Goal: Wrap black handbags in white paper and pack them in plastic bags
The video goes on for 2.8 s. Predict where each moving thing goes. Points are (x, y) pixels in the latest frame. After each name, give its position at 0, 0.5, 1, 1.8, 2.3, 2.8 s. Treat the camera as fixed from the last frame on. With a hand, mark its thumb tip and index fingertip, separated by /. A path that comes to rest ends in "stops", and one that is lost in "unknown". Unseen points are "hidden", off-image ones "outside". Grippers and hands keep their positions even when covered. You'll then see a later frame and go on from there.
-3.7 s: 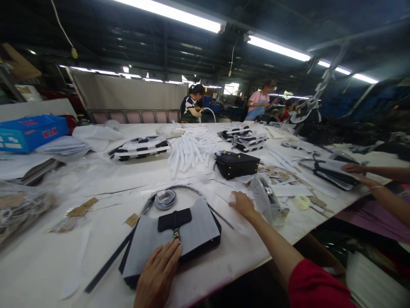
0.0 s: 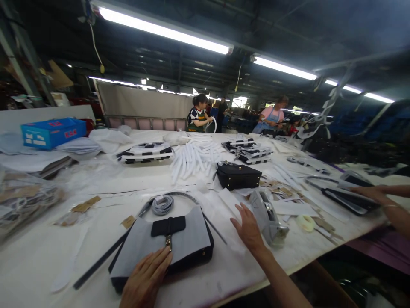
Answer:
flat white foam pad: (232, 204) (230, 203) (155, 245) (166, 247) (171, 245) (171, 234)
left hand: (158, 272)/(172, 258) (158, 271)/(172, 259) (162, 273)/(171, 261) (158, 275)/(167, 256) (161, 276)/(174, 253) (155, 259)/(172, 244)
right hand: (236, 220)/(237, 209) (235, 210)/(237, 203) (168, 252)/(161, 241) (175, 257)/(165, 249) (182, 278)/(171, 253) (176, 247)/(172, 241)

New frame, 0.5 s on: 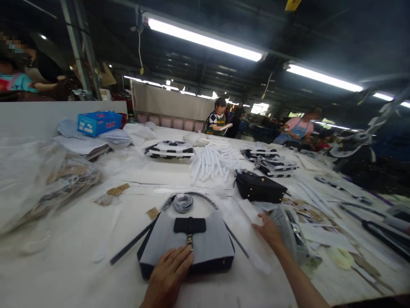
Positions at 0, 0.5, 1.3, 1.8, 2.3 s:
flat white foam pad: (251, 214) (179, 239) (190, 243) (193, 243) (197, 234)
left hand: (183, 265)/(195, 256) (186, 268)/(195, 258) (182, 268)/(192, 252) (183, 270)/(194, 251) (180, 253)/(196, 242)
right hand: (256, 222)/(258, 215) (192, 249)/(185, 236) (197, 256)/(188, 245) (201, 278)/(192, 250) (199, 246)/(195, 239)

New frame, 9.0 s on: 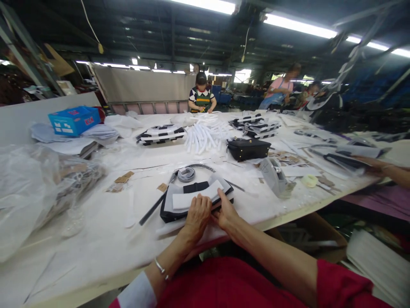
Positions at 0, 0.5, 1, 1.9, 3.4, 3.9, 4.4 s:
black handbag with paper-covered flap: (195, 198) (195, 197) (189, 195) (178, 178) (175, 175) (184, 175) (188, 177)
flat white foam pad: (197, 197) (197, 197) (190, 191) hidden hidden hidden hidden
thin white paper strip: hidden hidden hidden hidden (221, 148) (223, 171) (224, 209)
left hand: (206, 207)/(208, 199) (203, 207)/(210, 196) (191, 201)/(199, 189) (178, 189)/(169, 179) (173, 186)/(164, 179) (177, 189)/(172, 177) (181, 190)/(176, 176)

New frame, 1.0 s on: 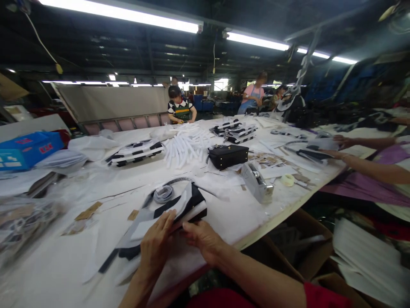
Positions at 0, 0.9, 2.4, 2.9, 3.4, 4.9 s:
black handbag with paper-covered flap: (165, 221) (152, 202) (146, 200) (157, 198) (162, 199) (169, 205)
flat white foam pad: (163, 217) hidden hidden hidden hidden (156, 206)
thin white paper strip: hidden hidden (199, 160) (197, 188) (200, 234) (202, 219)
left hand: (164, 229)/(174, 213) (147, 218)/(137, 208) (140, 217)/(130, 209) (146, 219)/(140, 206) (151, 220)/(144, 204) (163, 218)/(170, 199)

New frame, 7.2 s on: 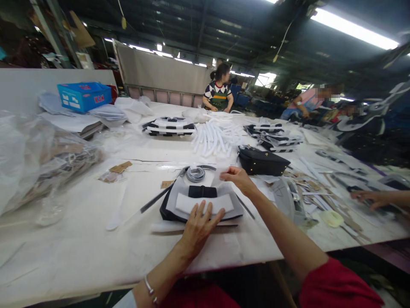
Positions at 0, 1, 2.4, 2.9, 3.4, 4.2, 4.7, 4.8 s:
thin white paper strip: (219, 178) (222, 215) (220, 203) (220, 205) (221, 207) (219, 203) stops
left hand: (209, 219)/(223, 211) (207, 219)/(222, 209) (209, 229)/(220, 215) (208, 222)/(218, 212) (208, 223)/(218, 214) (212, 220)/(218, 215) stops
right hand: (220, 176)/(220, 176) (236, 252)/(230, 252) (227, 218)/(224, 218) (227, 223)/(223, 222) (229, 230)/(223, 230) (224, 222)/(222, 227) (219, 253)/(219, 248) (221, 265)/(217, 256)

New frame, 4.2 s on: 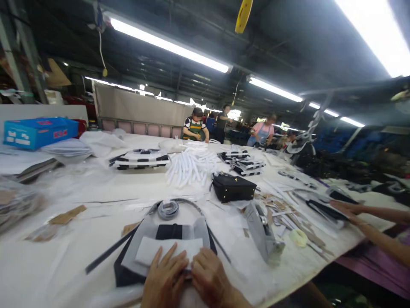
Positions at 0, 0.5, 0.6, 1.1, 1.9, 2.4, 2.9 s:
thin white paper strip: (190, 244) (192, 248) (192, 245) (191, 254) (189, 243) (190, 244) (191, 247)
right hand: (195, 270)/(193, 277) outside outside (195, 281)/(187, 286) (189, 246)/(191, 251) (190, 250)/(190, 248) (189, 249)/(190, 245)

